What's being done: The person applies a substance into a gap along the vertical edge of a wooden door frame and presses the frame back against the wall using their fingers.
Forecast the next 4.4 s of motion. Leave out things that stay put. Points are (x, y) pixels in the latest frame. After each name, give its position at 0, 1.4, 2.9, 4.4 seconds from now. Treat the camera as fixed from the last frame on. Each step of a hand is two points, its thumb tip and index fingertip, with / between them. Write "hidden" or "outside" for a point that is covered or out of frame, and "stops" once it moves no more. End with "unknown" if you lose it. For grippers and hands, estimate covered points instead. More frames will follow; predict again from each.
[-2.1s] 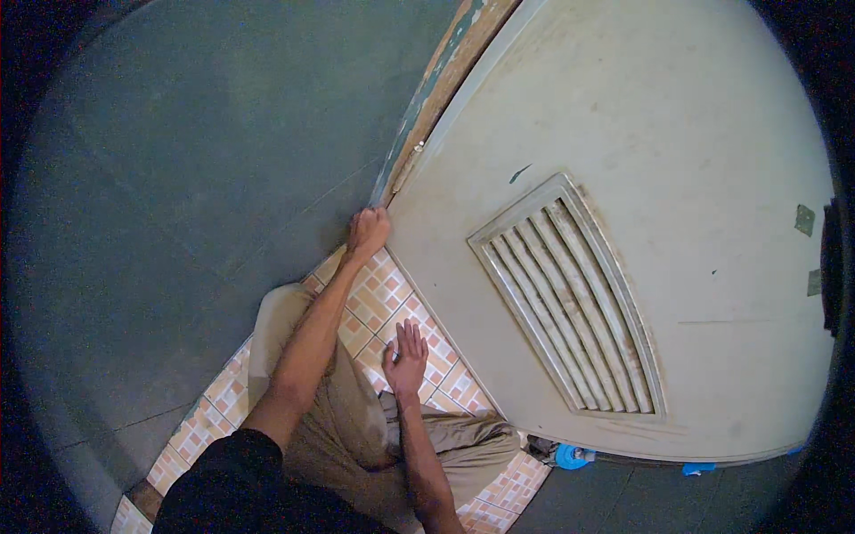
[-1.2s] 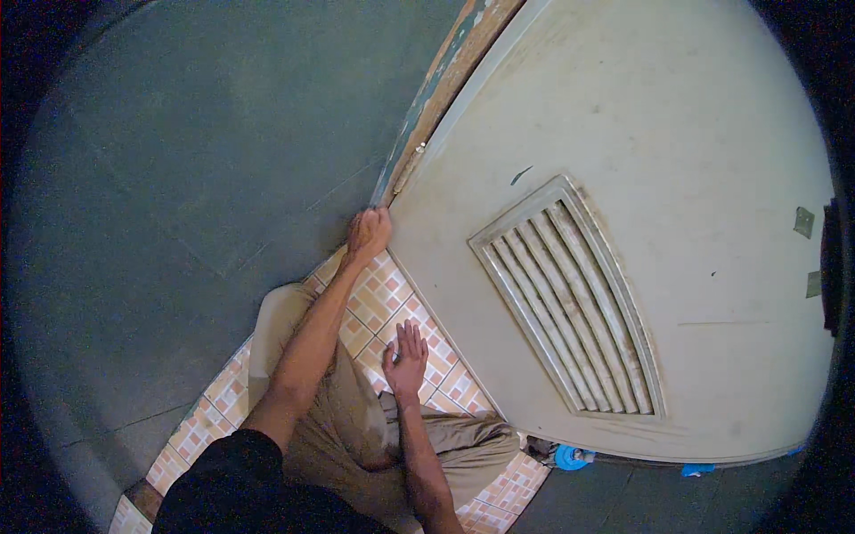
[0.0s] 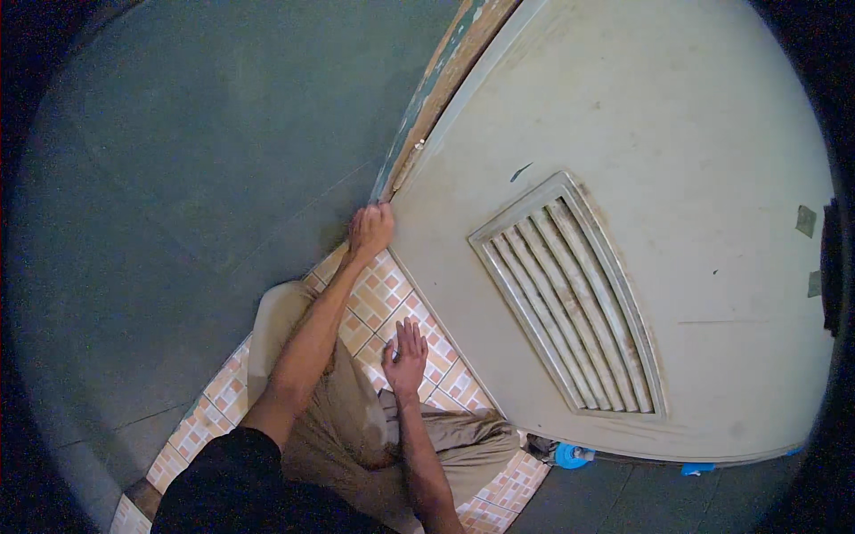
off-white door with vent: (624, 222) (666, 225) (626, 197) (626, 197)
left hand: (383, 211)/(376, 217) (361, 191)/(355, 203) (354, 196)/(348, 206) (369, 204)/(363, 217)
right hand: (392, 343)/(401, 323) (521, 445)/(548, 446) (396, 390)/(398, 387) (400, 376)/(400, 373)

